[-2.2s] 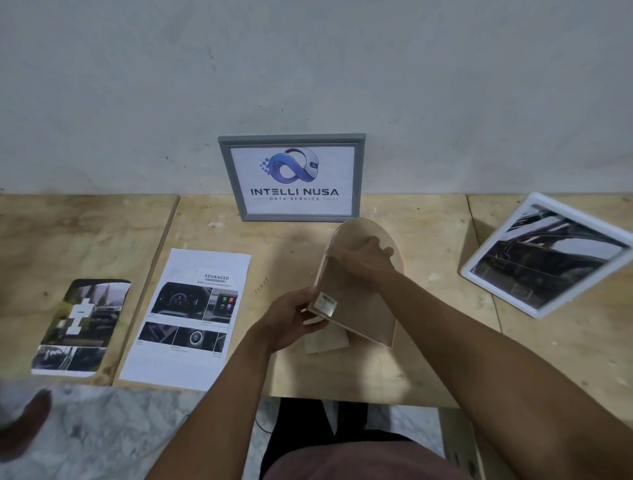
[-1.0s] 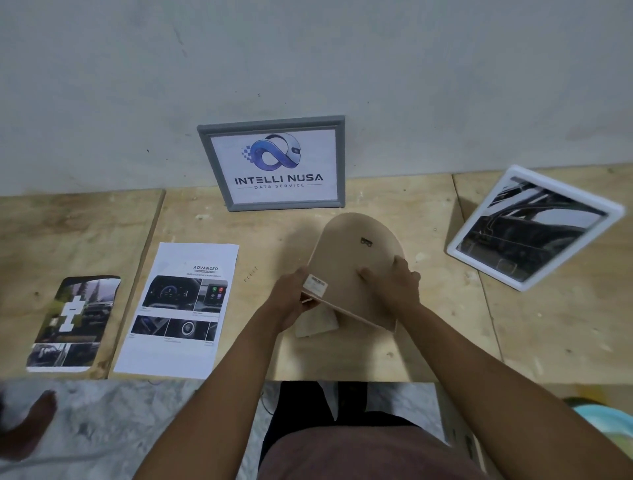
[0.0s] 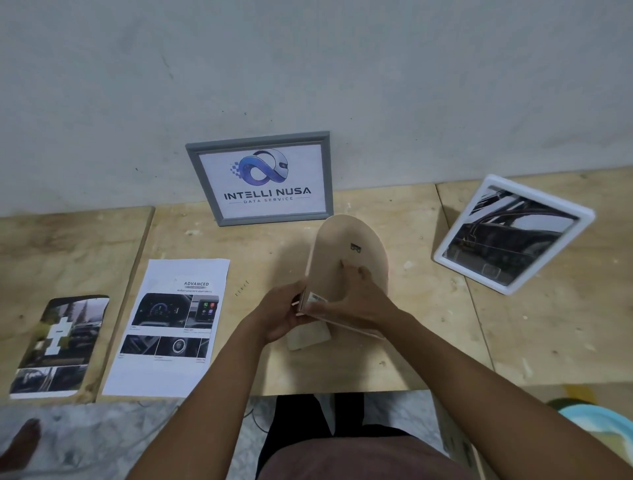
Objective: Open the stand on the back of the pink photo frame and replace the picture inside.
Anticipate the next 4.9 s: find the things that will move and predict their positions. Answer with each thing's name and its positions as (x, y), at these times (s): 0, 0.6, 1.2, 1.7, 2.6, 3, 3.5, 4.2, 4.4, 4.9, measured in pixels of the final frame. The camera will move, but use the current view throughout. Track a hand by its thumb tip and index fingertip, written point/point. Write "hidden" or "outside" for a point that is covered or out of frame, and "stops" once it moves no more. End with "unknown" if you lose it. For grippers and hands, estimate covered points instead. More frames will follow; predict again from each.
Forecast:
brown arched backing board: (345, 276) (349, 277) (350, 277) (352, 277) (350, 270) (384, 260) (470, 337) (481, 343) (486, 341) (478, 336)
arch-cut picture with white back: hidden hidden hidden (317, 262) (343, 271) (355, 276) stops
left hand: (307, 281)/(322, 290) (313, 284)/(328, 293) (314, 283)/(331, 290) (319, 282)/(328, 293) (316, 257)/(321, 268) (345, 247)/(348, 256) (419, 288)/(422, 290) (376, 267)/(372, 265) (326, 261)/(324, 259) (314, 268)/(305, 264)
right hand: (309, 306)/(343, 261) (311, 290)/(347, 251) (310, 296)/(350, 249) (315, 294)/(351, 249) (354, 277)/(379, 259) (431, 268)/(422, 248) (503, 309)/(500, 288) (515, 346)/(528, 340) (492, 310)/(497, 311) (381, 272)/(386, 257)

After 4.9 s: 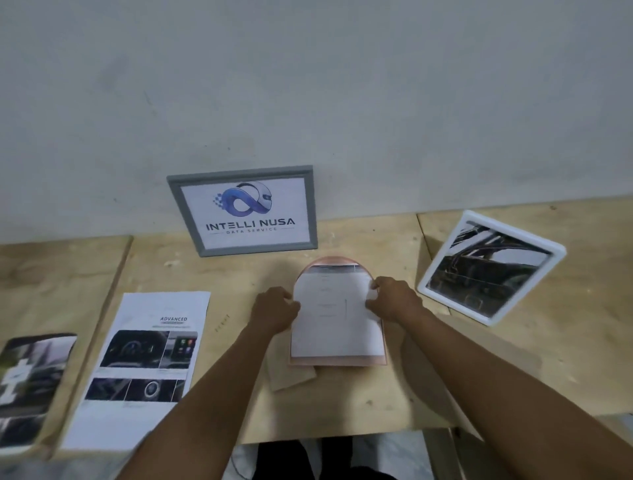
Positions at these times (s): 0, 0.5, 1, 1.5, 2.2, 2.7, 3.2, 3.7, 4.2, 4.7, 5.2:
arch-cut picture with white back: (336, 311) (336, 311) (336, 311) (339, 303) (340, 305) (339, 304) (324, 311) (334, 284) (191, 329) (42, 385) (47, 376)
left hand: (297, 302)/(289, 296) (309, 302)/(300, 291) (312, 305)/(298, 290) (311, 306)/(298, 291) (309, 307)/(298, 293) (306, 306)/(295, 296) (307, 303)/(294, 297) (296, 287)/(291, 287) (122, 339)/(123, 346) outside outside
right hand: (365, 304)/(371, 289) (372, 286)/(373, 267) (361, 280)/(358, 259) (353, 266)/(357, 261) (362, 282)/(373, 290) (356, 281)/(359, 282) (336, 309)/(326, 282) (350, 279)/(350, 273) (210, 319)/(209, 321) (37, 388)/(48, 365) (6, 395)/(45, 390)

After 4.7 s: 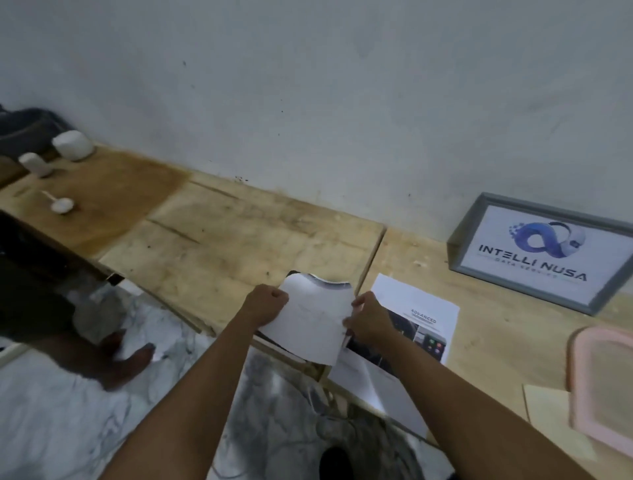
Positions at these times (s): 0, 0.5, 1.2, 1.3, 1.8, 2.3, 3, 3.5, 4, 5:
pink arched photo frame: (613, 391) (613, 391) (613, 391) (613, 391) (623, 400) (619, 399) outside stops
arch-cut picture with white back: (309, 317) (304, 310) (295, 302) stops
car brochure picture printed ADVANCED: (408, 336) (408, 336) (408, 336) (408, 336) (408, 336) (408, 336) (408, 336) (411, 341) (423, 331) outside
left hand: (288, 297)/(285, 308) (278, 300)/(267, 286) (427, 285)/(419, 269) (469, 297)/(459, 281) (609, 366)/(585, 340) (608, 373)/(578, 342) (439, 336)/(413, 319) (400, 354)/(364, 320) (417, 343)/(373, 304) (594, 377)/(579, 364)
right hand: (347, 324)/(355, 310) (326, 318)/(341, 327) (509, 329)/(517, 328) (567, 351)/(574, 348) outside outside (512, 339)/(502, 319) (433, 349)/(442, 317) (449, 316)/(449, 314) outside

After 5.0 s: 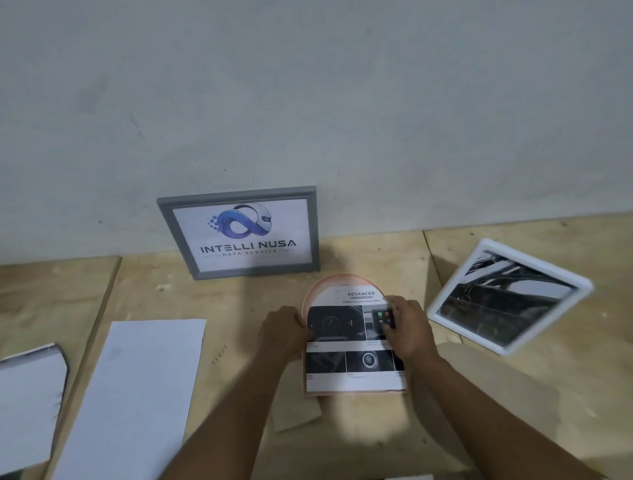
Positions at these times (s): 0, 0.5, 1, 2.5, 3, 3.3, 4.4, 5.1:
pink arched photo frame: (352, 335) (348, 333) (344, 330) (339, 338) (321, 344) (322, 346) (356, 325) (353, 320)
brown arched backing board: (487, 406) (487, 406) (482, 417) (476, 364) (362, 324) (358, 318) (356, 322) (352, 319)
car brochure picture printed ADVANCED: (352, 338) (349, 338) (344, 334) (340, 346) (299, 363) (295, 365) hidden hidden
left hand: (315, 335)/(302, 329) (305, 340)/(298, 339) (300, 336)/(294, 335) (300, 355)/(295, 355) (276, 363)/(289, 374) (272, 363)/(285, 369) (314, 347)/(328, 340) (313, 335)/(314, 334)
right hand: (388, 327)/(382, 303) (378, 337)/(381, 307) (431, 366)/(441, 348) (543, 426)/(550, 417) (368, 370)/(373, 354) (392, 335)/(392, 332) (397, 346)/(401, 337) (394, 317)/(392, 319)

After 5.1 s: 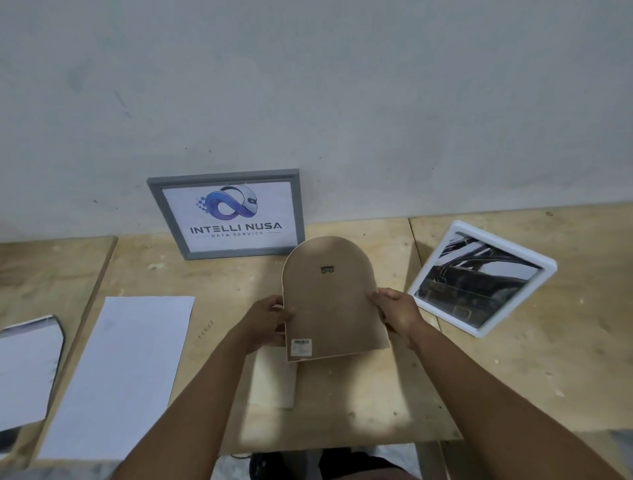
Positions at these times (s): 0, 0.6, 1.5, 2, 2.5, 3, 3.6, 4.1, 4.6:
pink arched photo frame: (333, 300) (336, 293) (329, 302) (315, 277) (332, 268) (328, 277) (294, 306) (282, 315) (279, 319)
brown arched backing board: (333, 299) (336, 293) (329, 302) (315, 277) (332, 268) (328, 277) (294, 306) (282, 315) (279, 319)
left hand: (293, 312)/(295, 310) (307, 277)/(308, 273) (299, 264)/(305, 270) (282, 256)/(283, 265) (308, 300)/(305, 289) (293, 330)/(292, 320) (259, 315)/(263, 305) (248, 304)/(250, 298) (247, 303)/(247, 295)
right hand: (372, 296)/(369, 298) (369, 250)/(369, 257) (336, 247)/(341, 241) (340, 289)/(351, 289) (355, 305)/(362, 289) (352, 323)/(363, 302) (319, 350)/(330, 334) (310, 319)/(329, 319) (302, 313)/(314, 305)

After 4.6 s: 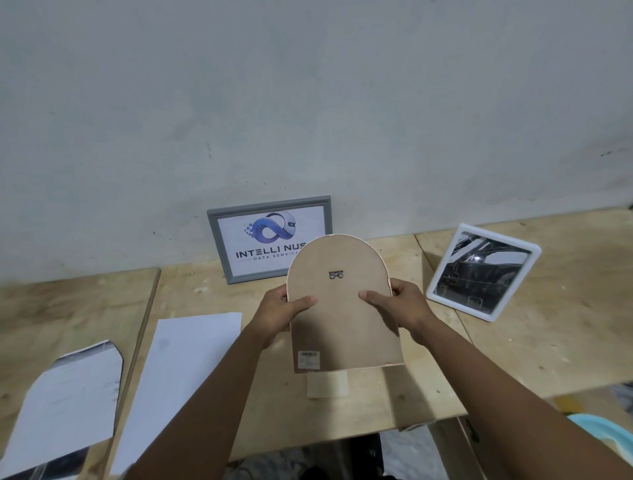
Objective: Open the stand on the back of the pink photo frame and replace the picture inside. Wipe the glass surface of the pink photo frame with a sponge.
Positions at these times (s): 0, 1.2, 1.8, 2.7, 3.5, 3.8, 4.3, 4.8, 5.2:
pink arched photo frame: (342, 305) (324, 287) (306, 300) (229, 336) (297, 279) (302, 261) (300, 265) (304, 266) (301, 275)
car brochure picture printed ADVANCED: hidden (315, 280) (304, 298) (229, 333) (293, 285) (295, 266) (300, 258) (300, 265) (301, 269)
pale yellow sponge: (327, 382) (327, 382) (327, 382) (325, 366) (275, 241) (278, 240) (278, 320) (302, 239) (298, 323)
left hand: (316, 293)/(313, 288) (269, 275)/(283, 276) (258, 284)/(272, 291) (185, 324)/(198, 340) (247, 259)/(259, 260) (255, 240)/(267, 237) (257, 241)/(268, 255) (259, 238)/(271, 253) (261, 249)/(270, 264)
right hand: (361, 297)/(367, 293) (314, 324)/(324, 299) (341, 282)/(335, 287) (324, 376)/(325, 361) (282, 251)/(274, 240) (285, 248)/(272, 233) (300, 317)/(272, 313) (317, 254)/(298, 234) (320, 323)/(291, 315)

